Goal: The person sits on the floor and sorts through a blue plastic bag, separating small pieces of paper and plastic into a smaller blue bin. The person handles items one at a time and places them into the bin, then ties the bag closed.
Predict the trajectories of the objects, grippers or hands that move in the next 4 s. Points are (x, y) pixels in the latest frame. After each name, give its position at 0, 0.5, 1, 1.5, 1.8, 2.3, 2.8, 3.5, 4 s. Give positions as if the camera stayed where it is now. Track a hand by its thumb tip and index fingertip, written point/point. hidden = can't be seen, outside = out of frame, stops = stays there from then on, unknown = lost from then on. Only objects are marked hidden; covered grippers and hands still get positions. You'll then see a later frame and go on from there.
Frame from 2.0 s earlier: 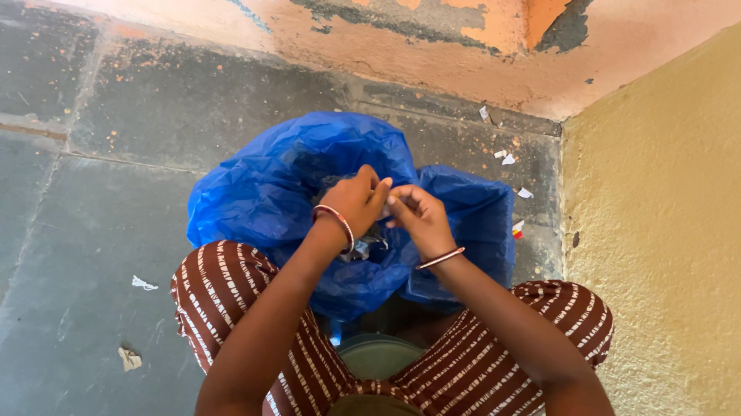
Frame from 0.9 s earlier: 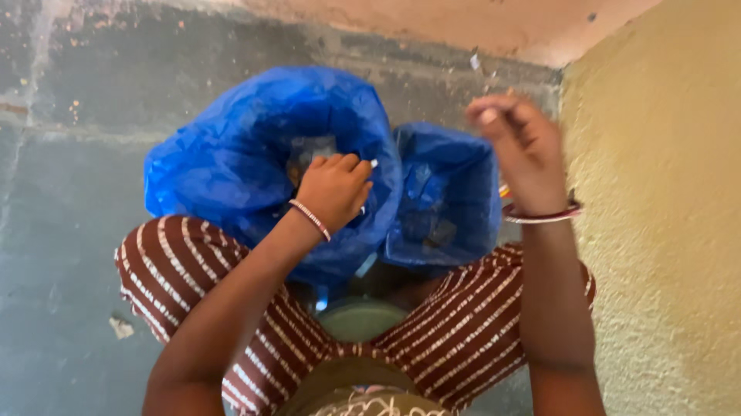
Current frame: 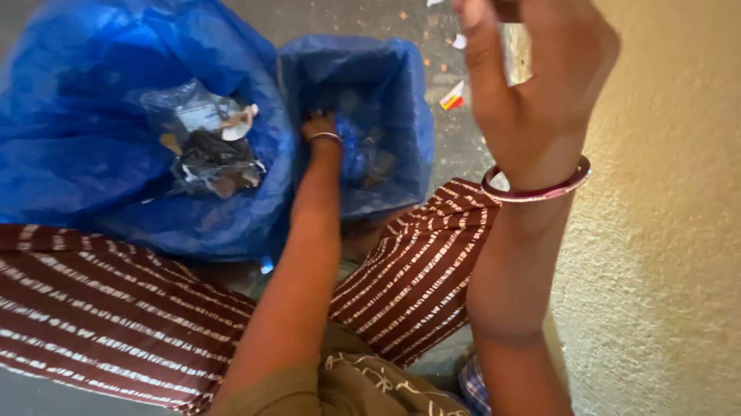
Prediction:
translucent printed wrapper: (379, 169) (379, 169) (379, 169) (379, 169) (379, 169) (379, 169) (379, 178) (380, 187) (374, 165)
left hand: (334, 117)/(330, 95) (322, 115)/(323, 117) (324, 132)/(323, 119) (332, 131)/(334, 122) (339, 127)/(329, 103) (205, 120)/(143, 97) (370, 191)/(387, 167) (375, 180)/(388, 163) (378, 166)/(377, 169)
right hand: (479, 18)/(474, 9) (502, 8)/(494, 7) (461, 43)/(456, 29) (453, 50)/(426, 30) (443, 47)/(415, 26) (438, 60)/(422, 41) (449, 64)/(436, 44) (436, 58)/(426, 38) (405, 78)/(408, 58)

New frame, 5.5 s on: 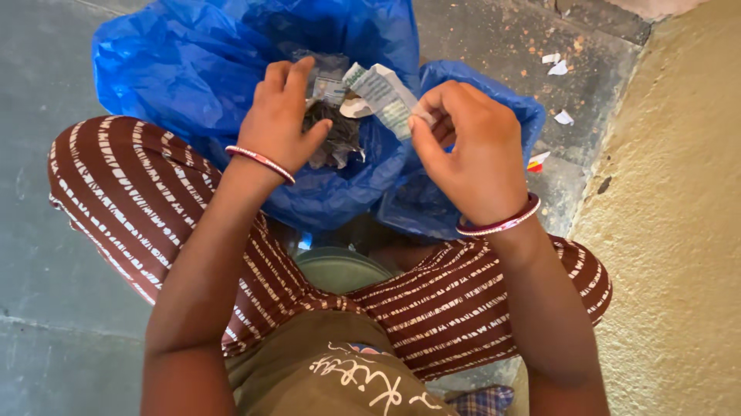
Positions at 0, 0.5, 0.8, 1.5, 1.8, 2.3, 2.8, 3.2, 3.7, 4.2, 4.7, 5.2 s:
translucent printed wrapper: (384, 96) (359, 95) (347, 95) stops
small pale twisted scrap: hidden hidden hidden hidden hidden (426, 36) (433, 90) stops
left hand: (324, 118)/(311, 66) (337, 108)/(325, 71) (413, 145)/(418, 127) (451, 168)/(466, 158) (459, 168)/(462, 162) (419, 55)/(403, 49) (460, 174)/(460, 173) (466, 157)/(463, 154) (506, 109)/(529, 111) (501, 119)/(528, 121) (522, 103)/(567, 103) (519, 153)/(525, 156)
right hand: (413, 120)/(426, 117) (437, 107)/(454, 86) (596, 80)/(603, 76) outside (733, 101)/(726, 104) (689, 104)/(687, 107) (683, 97)/(681, 94) (674, 86)/(671, 92) (621, 83)/(632, 80) (608, 84)/(626, 76) (607, 86)/(628, 74) (605, 92)/(628, 79)

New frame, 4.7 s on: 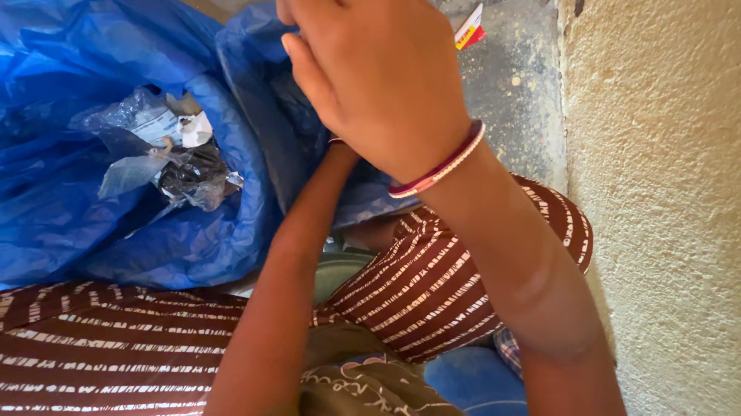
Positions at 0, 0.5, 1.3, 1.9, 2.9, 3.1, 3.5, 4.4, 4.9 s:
tiny thin strip of scrap: hidden hidden hidden hidden (251, 230) (242, 234) (208, 228) (207, 252) (172, 253)
left hand: (308, 60)/(346, 32) (385, 85)/(403, 76) (406, 88)/(408, 72) (390, 96)/(395, 76) (260, 229)/(253, 223) (241, 238)/(242, 232) (182, 253)/(184, 240) (184, 273)/(156, 279) (142, 282)/(117, 285)
right hand: (296, 44)/(296, 18) (310, 46)/(310, 17) (289, 67)/(290, 29) (314, 80)/(317, 55) (249, 259)/(247, 248) (246, 254)/(246, 241) (261, 211)/(243, 224) (244, 231)/(255, 250) (225, 230)/(228, 251)

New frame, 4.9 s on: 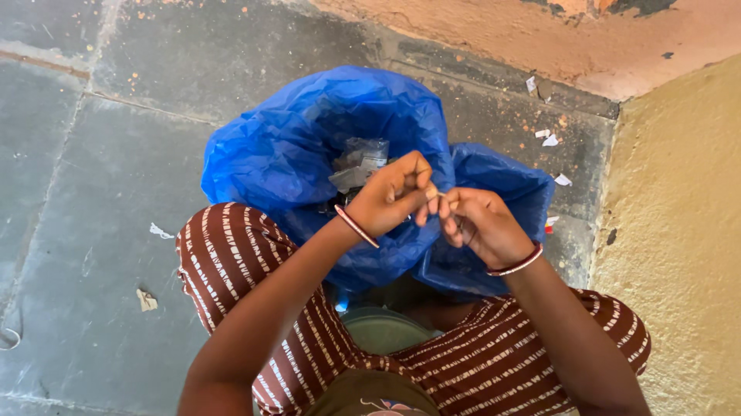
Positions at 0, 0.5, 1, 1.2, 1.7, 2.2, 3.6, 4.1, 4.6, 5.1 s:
bunch of paper and plastic scraps: (366, 168) (366, 168) (366, 168) (366, 168) (366, 168) (366, 168) (366, 168) (366, 168) (366, 168) (395, 181)
tiny thin strip of scrap: (440, 194) (443, 207) (439, 210) (439, 209) (432, 205) (440, 207) hidden hidden hidden hidden
left hand: (431, 195)/(421, 188) (431, 204)/(432, 203) (429, 209)/(428, 207) (429, 208)/(430, 205) (423, 204)/(426, 197) (432, 211)/(430, 204) (442, 186)/(447, 169) (465, 183)/(471, 169) (480, 187)/(485, 174) (340, 128)/(312, 62)
right hand: (455, 204)/(448, 216) (452, 194)/(438, 209) (446, 215)/(437, 217) (446, 206)/(443, 214) (442, 205)/(433, 208) (444, 203)/(437, 214) (426, 192)/(416, 175) (392, 192)/(384, 180) (380, 194)/(373, 182) (370, 197)/(363, 186)

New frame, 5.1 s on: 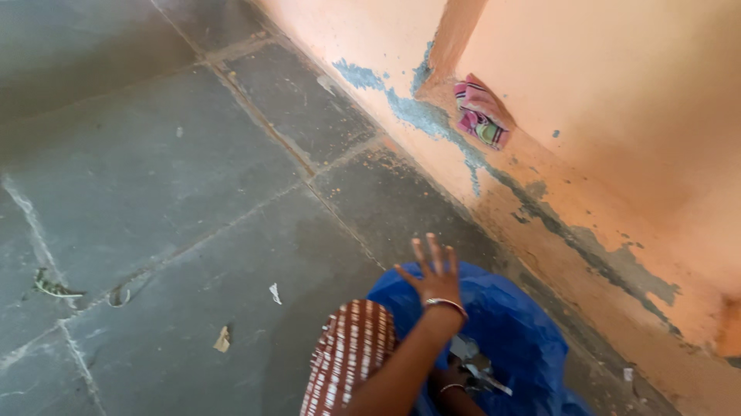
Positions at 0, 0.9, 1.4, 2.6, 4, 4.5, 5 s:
large blue plastic bag: (480, 335) (506, 357) (502, 362) (577, 376) (479, 356) (469, 365) (470, 358)
bunch of paper and plastic scraps: (472, 364) hidden hidden outside hidden hidden hidden
left hand: (444, 297)/(449, 245) (514, 320)/(520, 310) (503, 310)/(500, 297) (496, 269)/(507, 267) (493, 298)/(497, 296) (493, 302)/(500, 298) (497, 297)/(503, 294)
right hand: (425, 366)/(422, 352) (424, 357)/(421, 344) (470, 333)/(465, 318) outside (487, 404)/(498, 406) (472, 406)/(486, 409) outside

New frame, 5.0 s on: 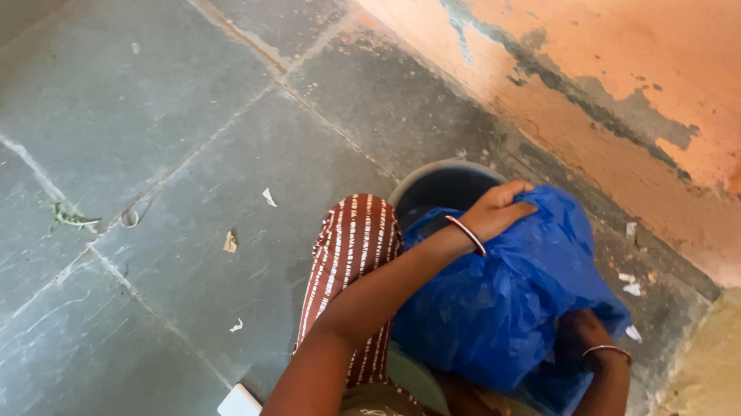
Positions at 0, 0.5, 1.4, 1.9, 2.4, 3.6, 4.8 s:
large blue plastic bag: (504, 289) (500, 278) (507, 276) (529, 269) (509, 303) (517, 293) (516, 260)
bunch of paper and plastic scraps: hidden hidden hidden hidden (590, 354) (552, 328) (557, 377)
left hand: (537, 207)/(544, 204) (523, 190)/(526, 188) (527, 224)/(541, 195) (526, 223)/(535, 188) (527, 334)/(537, 272) (509, 272)/(534, 246) (492, 218)/(516, 200)
right hand: (519, 314)/(538, 317) (559, 322)/(552, 311) (543, 343)/(567, 327) (549, 328)/(557, 320) (495, 324)/(495, 305) (532, 331)/(542, 331) (525, 342)/(535, 332)

